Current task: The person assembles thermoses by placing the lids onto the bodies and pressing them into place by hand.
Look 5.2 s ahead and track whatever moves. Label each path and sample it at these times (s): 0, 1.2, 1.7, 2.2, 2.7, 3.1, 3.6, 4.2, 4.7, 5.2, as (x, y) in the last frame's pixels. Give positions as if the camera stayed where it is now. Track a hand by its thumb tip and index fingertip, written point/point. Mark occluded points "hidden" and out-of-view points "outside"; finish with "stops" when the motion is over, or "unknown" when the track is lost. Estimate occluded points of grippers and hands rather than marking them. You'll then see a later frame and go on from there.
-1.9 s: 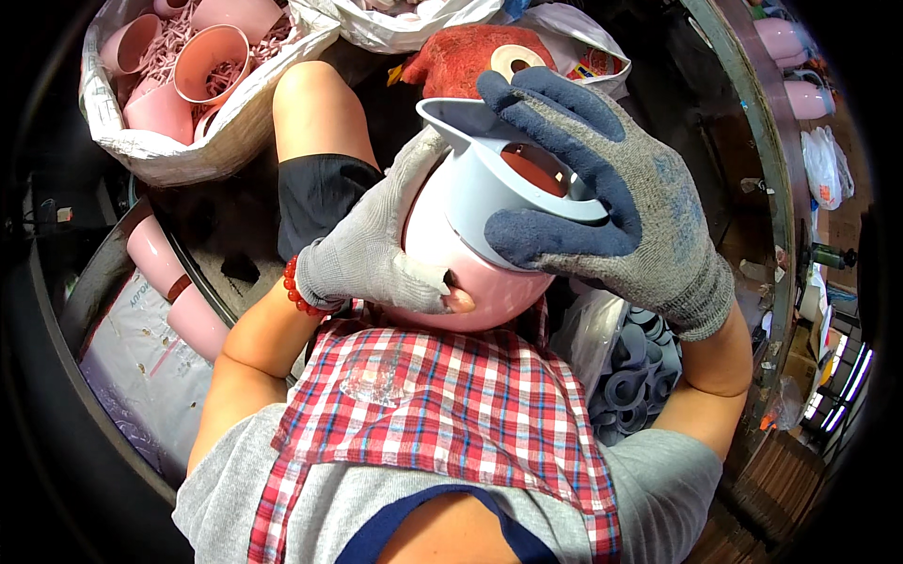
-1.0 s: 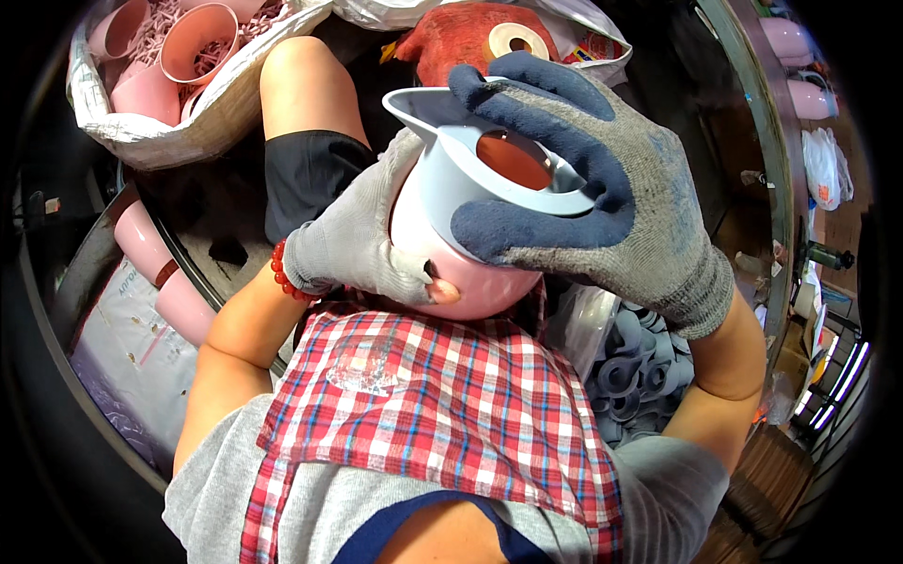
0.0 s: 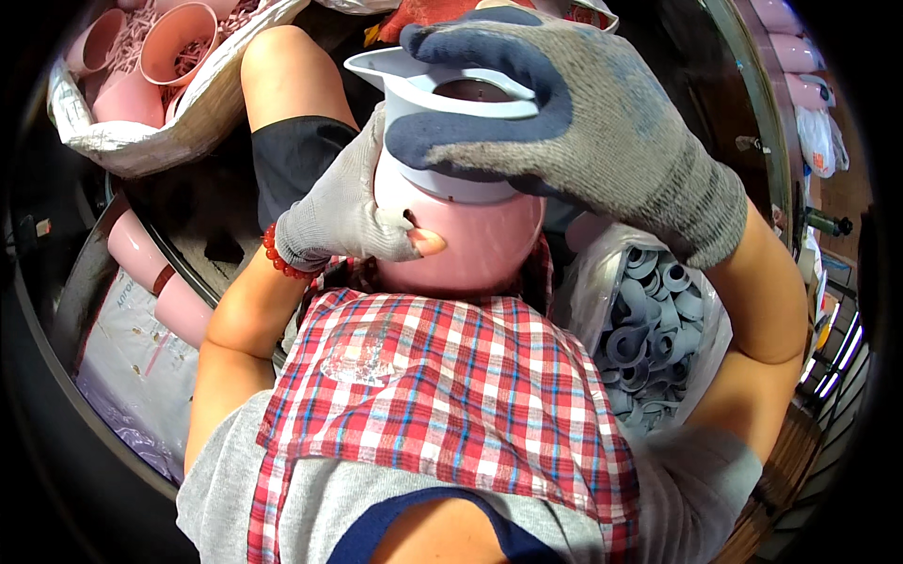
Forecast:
pink thermos body: (460, 237) (492, 229) (448, 219) (431, 240) (429, 269) (426, 250) (485, 232) (460, 198) outside hidden
grey-blue lid with handle: (444, 110) (499, 114) (438, 104) (360, 135) (348, 166) (387, 130) (502, 101) (582, 69) (681, 36) (844, 185)
left hand: (441, 260)/(443, 92) (463, 136)/(477, 79) (344, 146)/(379, 85) (317, 194)/(307, 110) (309, 210)/(295, 108) (317, 195)/(322, 82) (418, 228)/(411, 30) (442, 259)/(439, 48) unknown
right hand: (446, 143)/(422, 54) (456, 91)/(443, 49) (531, 103)/(508, 52) (470, 265)/(428, 148) (476, 297)/(454, 150) (556, 151)/(504, 104) (548, 145)/(522, 76) (681, 119)/(696, 53) (704, 117)/(728, 80) (838, 213)/(854, 221)

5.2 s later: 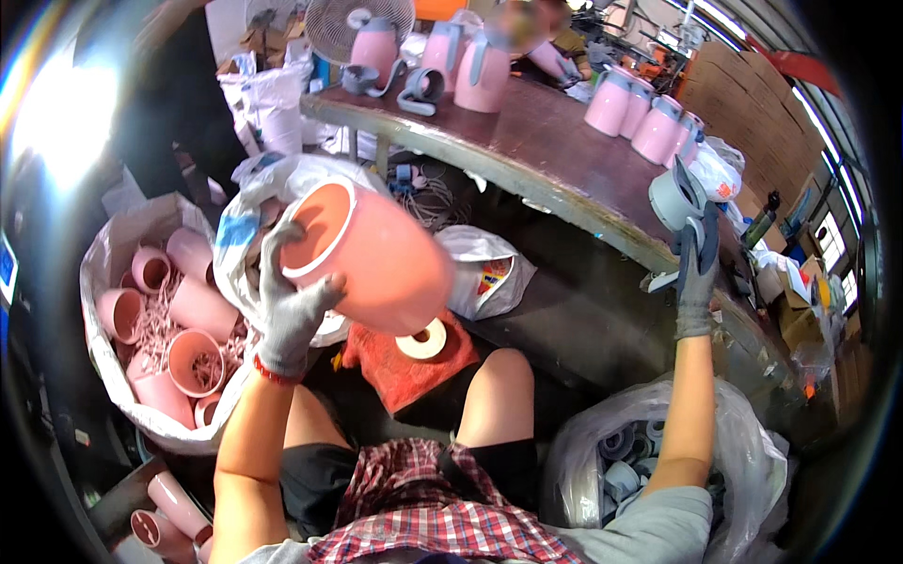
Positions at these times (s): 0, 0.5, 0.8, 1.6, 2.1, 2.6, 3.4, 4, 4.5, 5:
pink thermos body: (370, 258) (507, 111) (496, 113) (505, 101) (461, 93) (458, 96) (519, 76) stops
grey-blue lid with handle: (677, 200) (723, 236) (706, 237) (641, 156) (686, 210) stops
grey-blue lid with handle: hidden hidden hidden hidden hidden hidden (743, 409) (525, 95) hidden hidden
left hand: (340, 276)/(303, 235) (511, 97)/(473, 65) (507, 88)/(474, 51) (446, 190)/(438, 134) (475, 86)/(453, 41) (469, 117)/(464, 100) (544, 208)/(543, 157) (240, 306)/(229, 266) (142, 493)/(121, 492) (218, 546)/(188, 540)
right hand: (688, 230)/(706, 206) (729, 254)/(740, 244) (720, 246)/(725, 236) (646, 191)/(647, 162) (655, 350)/(678, 323) (684, 515)/(699, 514) (750, 451)/(771, 424) (584, 174)/(603, 139) (651, 221)/(650, 191) (419, 337)/(398, 311)

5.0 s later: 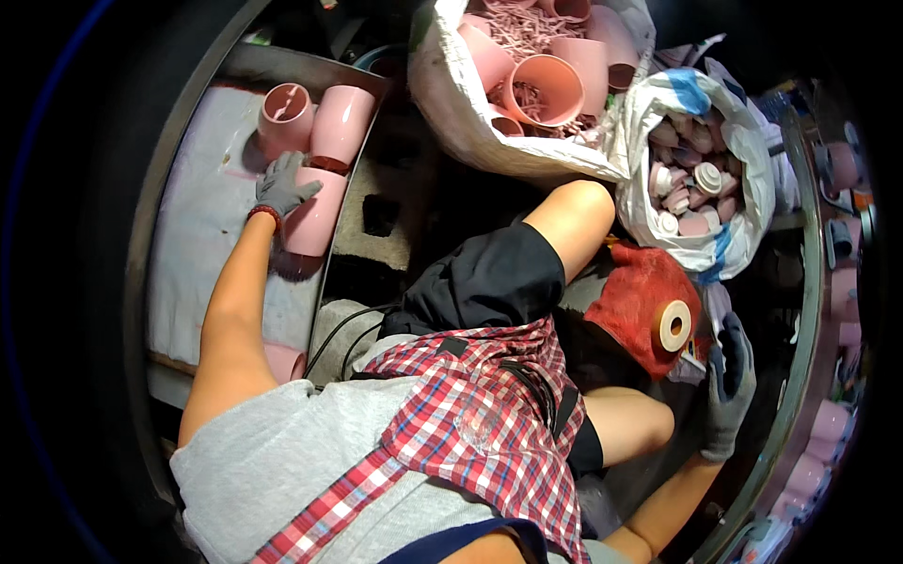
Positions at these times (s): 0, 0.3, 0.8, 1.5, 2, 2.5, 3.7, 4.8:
grey-blue lid with handle: (764, 518) (764, 518) (764, 518) (764, 518) (764, 518) (759, 520) (642, 347) (660, 364)
pink thermos body: (315, 211) (300, 214) (535, 103) (583, 361) (608, 379) (597, 368) (573, 385) (575, 389)
pink plastic sprue strip: hidden hidden (522, 110) (639, 373) hidden hidden hidden hidden
left hand: (315, 187)/(295, 154) (311, 185)/(290, 176) (397, 15)/(436, 18) (560, 354)/(555, 317) (591, 251)/(555, 256) (615, 286)/(623, 272) (569, 358)/(640, 300) (565, 366)/(637, 320)
right hand: (716, 352)/(730, 322) (695, 343)/(709, 315) (634, 308)/(676, 295) (665, 360)/(654, 350) (721, 197)/(743, 192) (755, 506)/(769, 520) (715, 406)/(707, 360) (673, 415)/(716, 363)

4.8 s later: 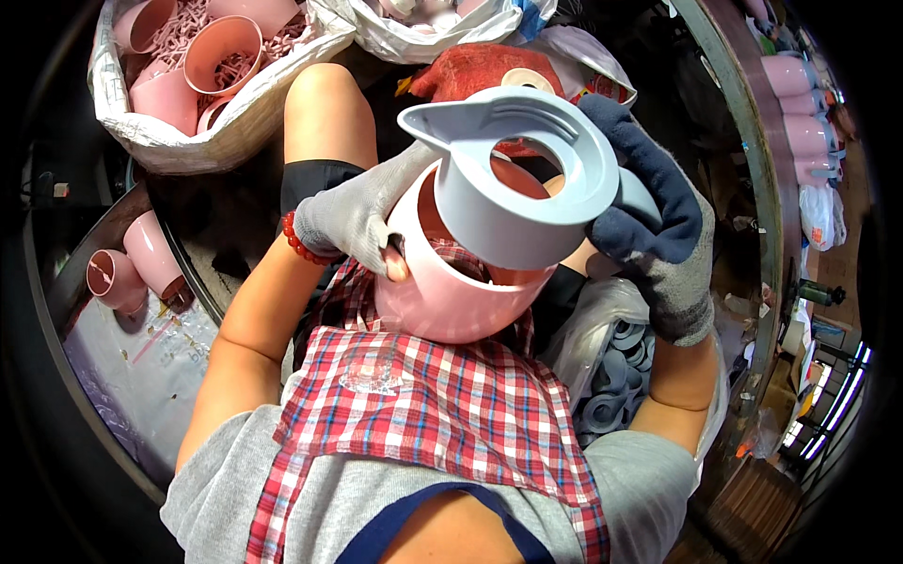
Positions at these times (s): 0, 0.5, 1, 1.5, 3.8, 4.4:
grey-blue lid with handle: (522, 176) (494, 196) (497, 201) (540, 223) outside (569, 1)
pink thermos body: (454, 282) (443, 290) (455, 298) (499, 302) (659, 42) (527, 69)
cream ring-shaped pressing block: (526, 82) (526, 82) (526, 82) (526, 82) hidden outside
left hand: (394, 288)/(470, 146) (390, 300)/(462, 173) (444, 273)/(469, 147) (430, 240)/(455, 147) (527, 98)/outside (546, 101)/outside
right hand: (583, 235)/(600, 116) (561, 264)/(581, 140) (555, 249)/(572, 140) (525, 236)/(533, 140) (499, 115)/(518, 73) (616, 8)/outside

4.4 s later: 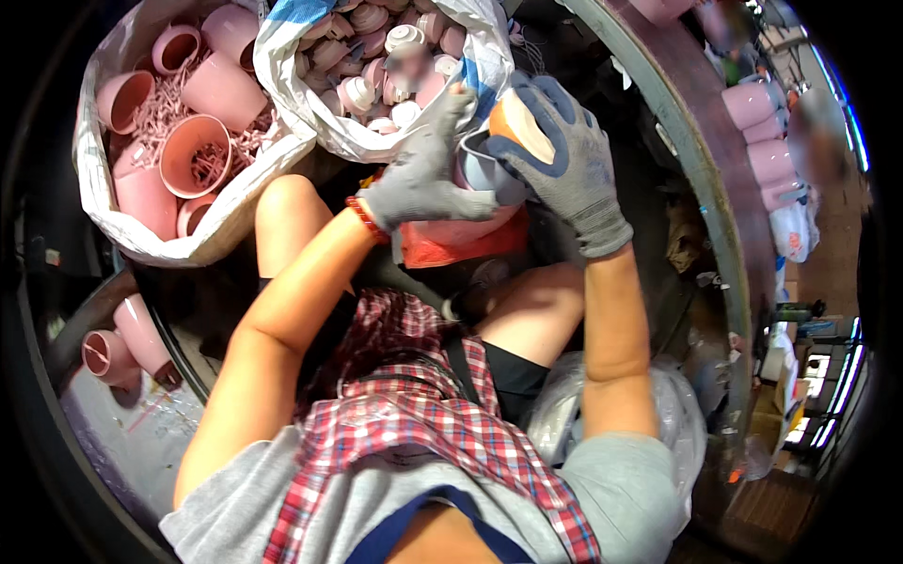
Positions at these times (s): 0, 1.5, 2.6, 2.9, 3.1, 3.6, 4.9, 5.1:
grey-blue lid with handle: (483, 166) (206, 242) (785, 85) (777, 29) hidden hidden hidden hidden
pink thermos body: (451, 228) (281, 353) (735, 91) (763, 59) (763, 59) (763, 59) hidden hidden
pink thermos body: (142, 336) (142, 336) (142, 336) (116, 363) (120, 282) (354, 374) (376, 353) (396, 350)
cream ring-shaped pressing block: (522, 127) (462, 186) stops
pink plastic sprue strip: hidden hidden hidden hidden (126, 308) (349, 416) hidden hidden
left hand: (489, 212)/(465, 94) (305, 262)/(301, 160) (142, 361)/(128, 354) (88, 351)/(80, 344) (82, 292)/(74, 273) (331, 324)/(314, 312) (304, 295)/(294, 320) (374, 273)/(383, 258)
right hand: (548, 123)/(588, 60) (467, 184)/(484, 148) (769, 130)/(779, 130) (582, 106)/(606, 51) (484, 197)/(510, 135) (326, 410)/(367, 349) (474, 89)/(489, 61) (552, 207)/(575, 167)

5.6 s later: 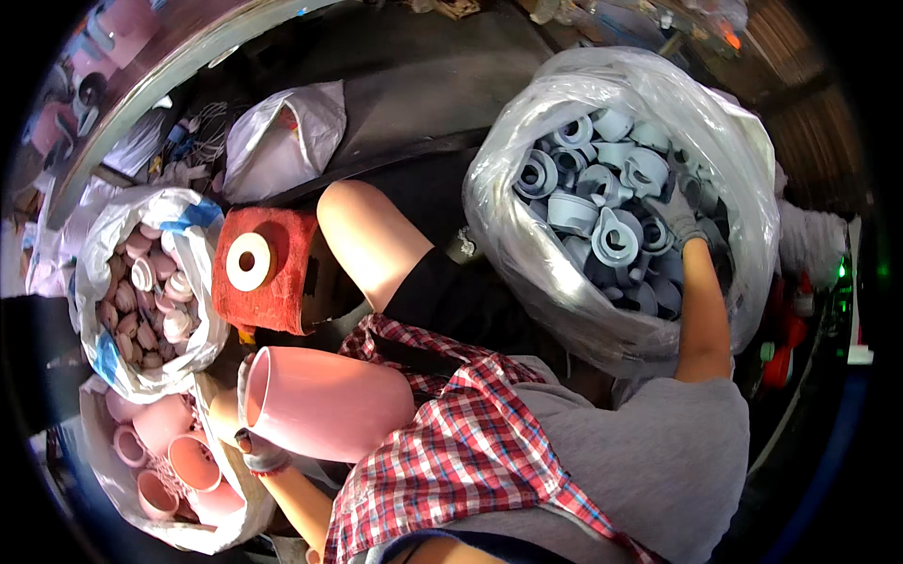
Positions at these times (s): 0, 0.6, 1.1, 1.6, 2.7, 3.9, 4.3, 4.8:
pink thermos body: (329, 403) (304, 409) (319, 440) (331, 442) (333, 439) (345, 419) stops
grey-blue lid with handle: hidden (557, 91) (228, 414) (240, 421) (245, 420) (255, 400) (254, 386) (260, 391)
left hand: (240, 437)/(251, 365) (292, 484)/(220, 389) (337, 494)/(227, 414) (337, 486)/(237, 410) (264, 494)/(218, 389) (249, 440)/(243, 373) (251, 415)/(247, 365) (252, 441)/(246, 379)
right hand: (643, 196)/(674, 168) (593, 136)/(595, 92) (259, 451)/(193, 348) (292, 467)/(205, 355) (279, 424)/(218, 365) (273, 398)/(239, 363) (258, 372)/(226, 337) (368, 338)/(342, 306)

